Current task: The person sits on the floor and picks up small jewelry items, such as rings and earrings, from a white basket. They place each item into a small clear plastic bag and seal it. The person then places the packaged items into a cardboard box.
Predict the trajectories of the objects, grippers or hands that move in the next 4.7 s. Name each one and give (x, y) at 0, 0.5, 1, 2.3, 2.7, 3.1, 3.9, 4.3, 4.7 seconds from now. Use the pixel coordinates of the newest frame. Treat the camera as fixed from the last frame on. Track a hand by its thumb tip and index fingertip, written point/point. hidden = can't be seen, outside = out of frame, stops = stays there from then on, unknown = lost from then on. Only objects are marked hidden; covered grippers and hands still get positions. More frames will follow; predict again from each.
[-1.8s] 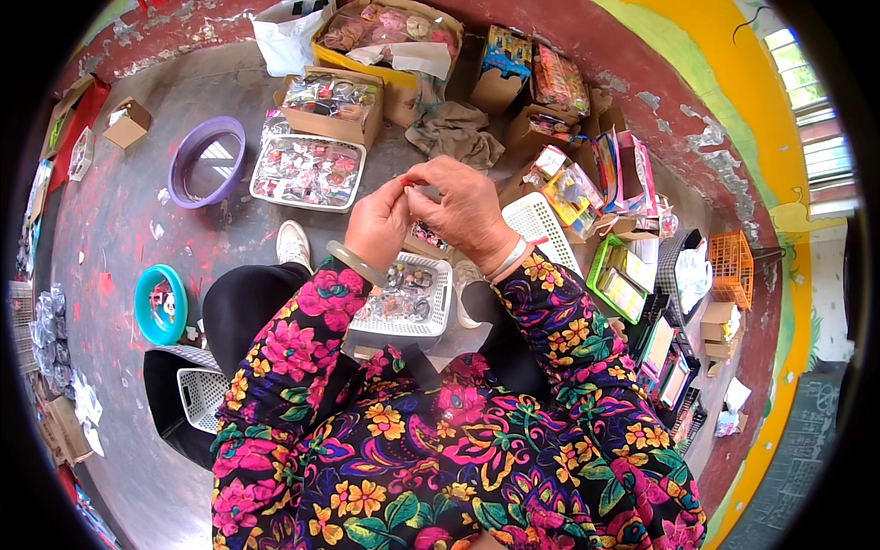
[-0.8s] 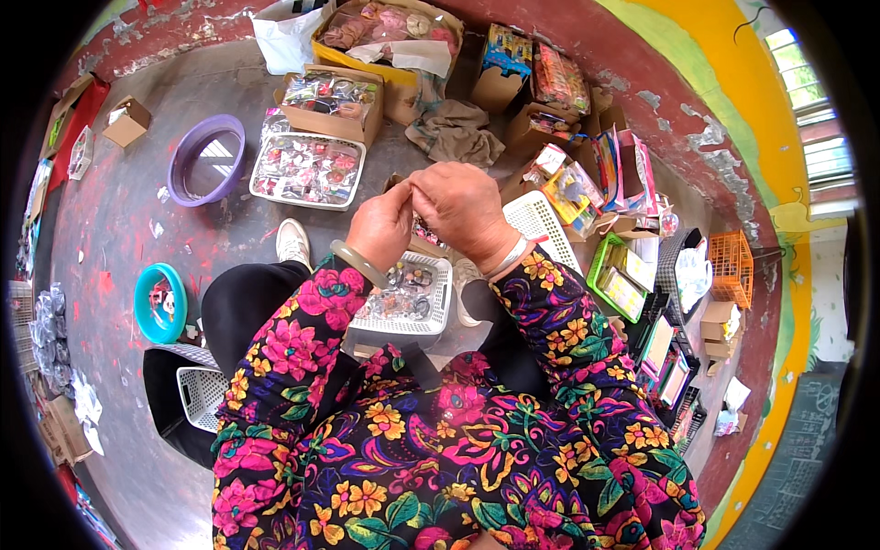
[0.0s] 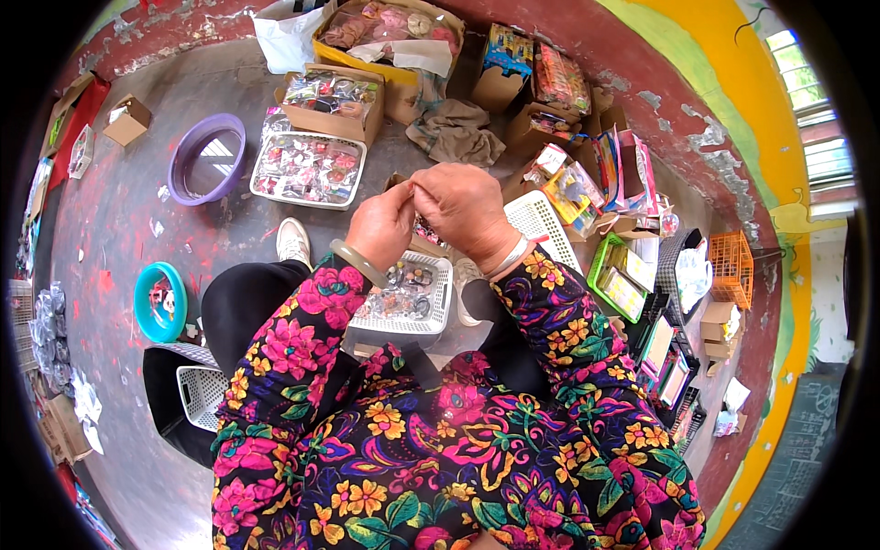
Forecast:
small clear bag with yellow hair tie: hidden hidden hidden (398, 201) (398, 201) (398, 203) (411, 201) (419, 194) (412, 183)
left hand: (412, 199)/(414, 188) (410, 198)/(414, 188) (415, 196)/(417, 186) (380, 174)/(396, 174) (381, 176)/(398, 175) (380, 177)/(396, 176) (386, 170)/(405, 171) (391, 170)/(411, 169) (394, 172)/(402, 170)
right hand: (420, 191)/(420, 186) (418, 195)/(417, 186) (424, 188)/(424, 187) (498, 143)/(497, 143) (509, 141)/(513, 127) (519, 135)/(516, 136) (488, 128)/(480, 123) (432, 167)/(424, 164) (434, 164)/(428, 163)

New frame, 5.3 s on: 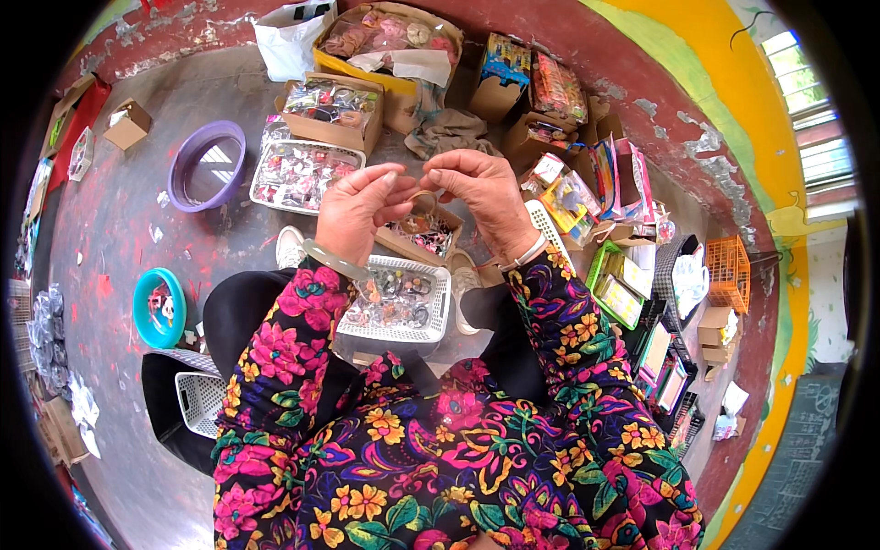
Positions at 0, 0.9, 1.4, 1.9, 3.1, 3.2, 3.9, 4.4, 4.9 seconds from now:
right hand: (437, 171)/(429, 169) (443, 174)/(432, 173) (443, 177)/(429, 178) (429, 175)/(426, 169) (425, 189)/(423, 191) (425, 188)/(423, 191) (442, 167)/(434, 167) (432, 172)/(425, 174) (426, 166)/(424, 167)

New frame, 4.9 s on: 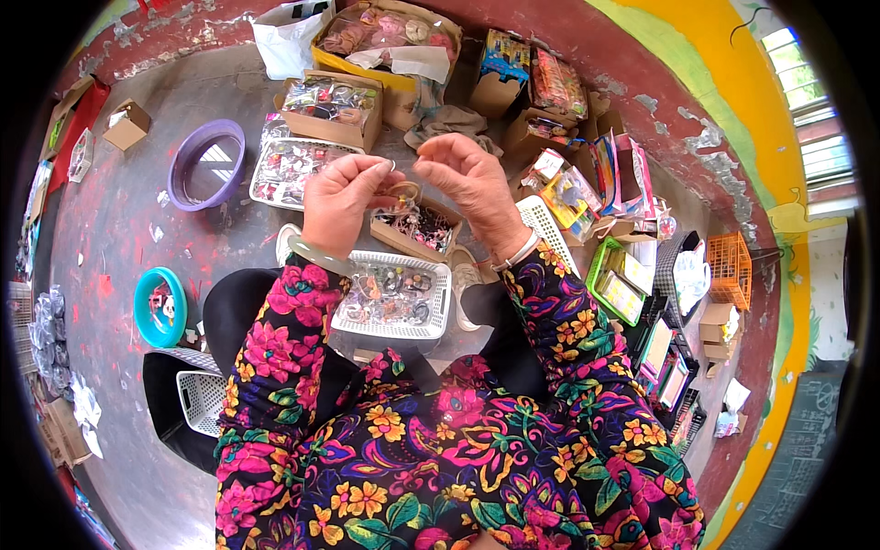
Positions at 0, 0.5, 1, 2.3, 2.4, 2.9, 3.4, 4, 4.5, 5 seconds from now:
small clear bag with yellow hair tie: (404, 194) (409, 204) (409, 206) (413, 203) (413, 203) (404, 200) (435, 215) (467, 182) (448, 190) (445, 192)
left hand: (382, 165)/(391, 166) (393, 172)/(404, 176) (380, 165)/(393, 164) (397, 180)/(403, 176) (396, 181)/(401, 178) (389, 174)/(397, 176) (413, 193)/(423, 187) (443, 204)/(454, 197) (427, 200)/(433, 194) (420, 200)/(426, 196)
right hand: (422, 162)/(420, 164) (423, 181)/(420, 183) (430, 173)/(420, 177) (427, 174)/(418, 172) (427, 174)/(418, 169) (434, 162)/(428, 153) (448, 187)/(443, 189) (512, 158)/(501, 163) (488, 172)/(479, 173) (486, 175)/(478, 175)

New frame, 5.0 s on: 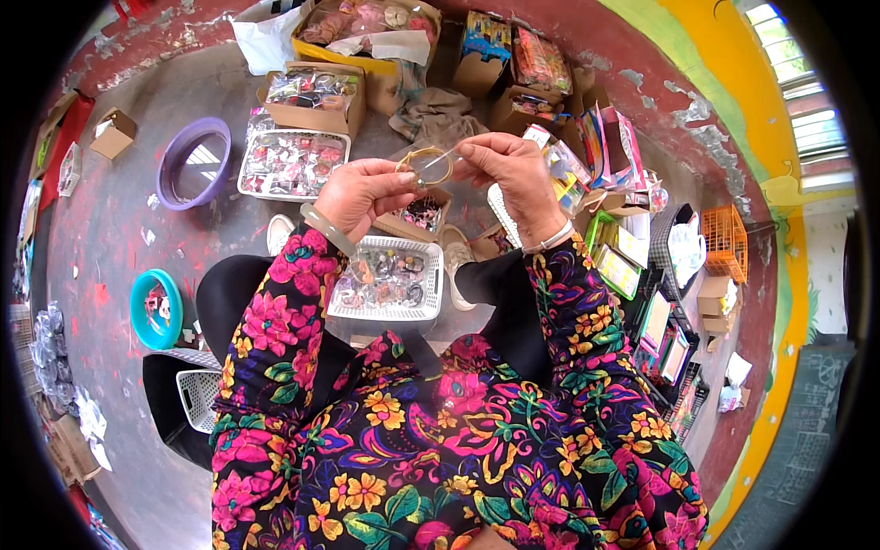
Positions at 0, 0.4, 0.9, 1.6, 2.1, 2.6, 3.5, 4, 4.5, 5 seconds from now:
small clear bag with yellow hair tie: (428, 165) (430, 163) (422, 164) (445, 156) (443, 154) (452, 156) (419, 162) (392, 258) (401, 270) hidden
left hand: (404, 175)/(410, 171) (392, 162)/(406, 166) (383, 155)/(392, 158) (420, 182)/(429, 189) (417, 184)/(422, 186) (422, 178)/(435, 172) (378, 152)/(389, 155) (341, 149)/(357, 151) (350, 152)/(364, 156) (325, 141)/(339, 147)
right hand: (468, 146)/(460, 147) (471, 145)/(463, 151) (465, 142)/(454, 145) (487, 120)/(476, 132) (485, 123)/(485, 130) (493, 121)/(484, 131) (463, 133)/(456, 141) (402, 245)/(401, 245) (413, 260)/(414, 264) (607, 131)/(601, 125)

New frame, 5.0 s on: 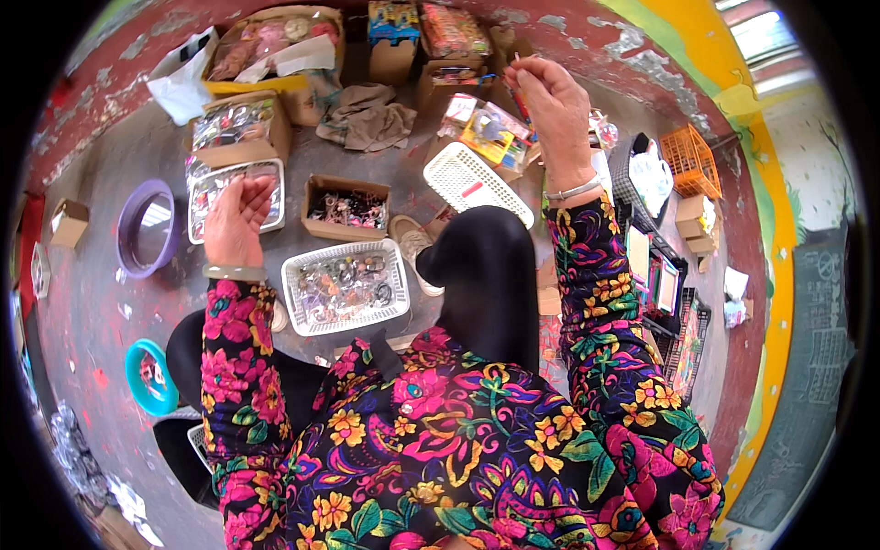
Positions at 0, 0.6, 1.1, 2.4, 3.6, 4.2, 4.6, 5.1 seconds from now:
stack of clear plastic bags with red strip: (481, 198) (481, 198) (476, 199) (276, 211) (312, 216) (302, 215) (292, 213) (310, 211)
left hand: (234, 182)/(249, 182) (249, 186)/(262, 193) (256, 187)/(267, 194) (244, 173)/(252, 157) (325, 197)/(347, 186) (318, 194)/(331, 186) (307, 194)/(318, 188) (320, 195)/(335, 180)
right hand: (514, 78)/(508, 74) (477, 211)/(489, 205) (480, 206)/(490, 200) (311, 190)/(321, 196) (329, 170)/(331, 161) (320, 185)/(309, 166) (311, 202)/(295, 185) (321, 173)/(325, 178)

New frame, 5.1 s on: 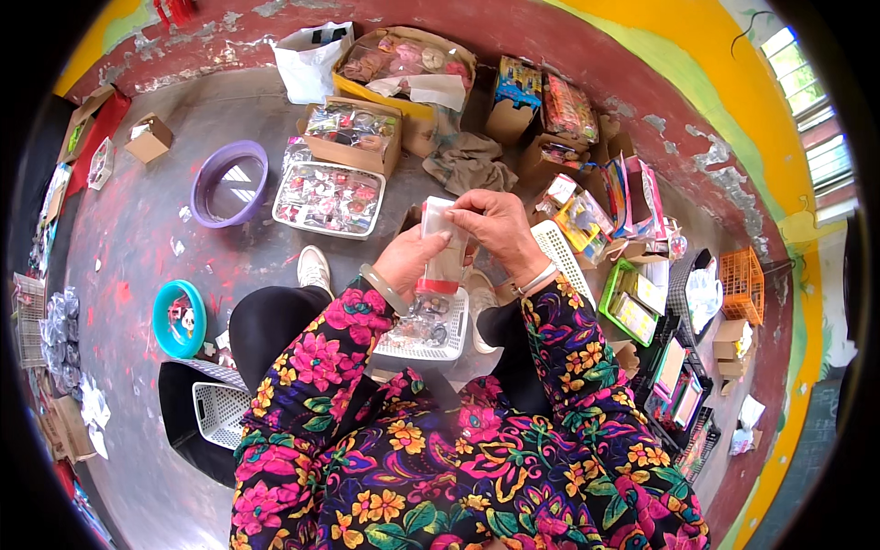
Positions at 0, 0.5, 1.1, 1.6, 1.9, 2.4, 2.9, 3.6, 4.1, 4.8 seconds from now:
stack of clear plastic bags with red strip: (443, 246) (442, 246) (414, 199) (461, 270) (448, 249) (436, 245) stops
left hand: (446, 233)/(460, 224) (445, 233)/(458, 225) (394, 190)/(415, 177) (461, 286)/(458, 274) (451, 237)/(462, 239) (436, 227)/(445, 225) (446, 231)/(455, 230) (436, 229)/(446, 224) (437, 229)/(446, 225) (448, 239)/(451, 236)
right hand: (454, 214)/(453, 219) (452, 207)/(454, 212) (446, 205)/(445, 210) (468, 260)/(465, 255) (459, 220)/(461, 203) (447, 221)/(444, 196) (452, 212)/(451, 198) (444, 226)/(445, 211) (443, 231)/(447, 227) (452, 226)/(450, 226)

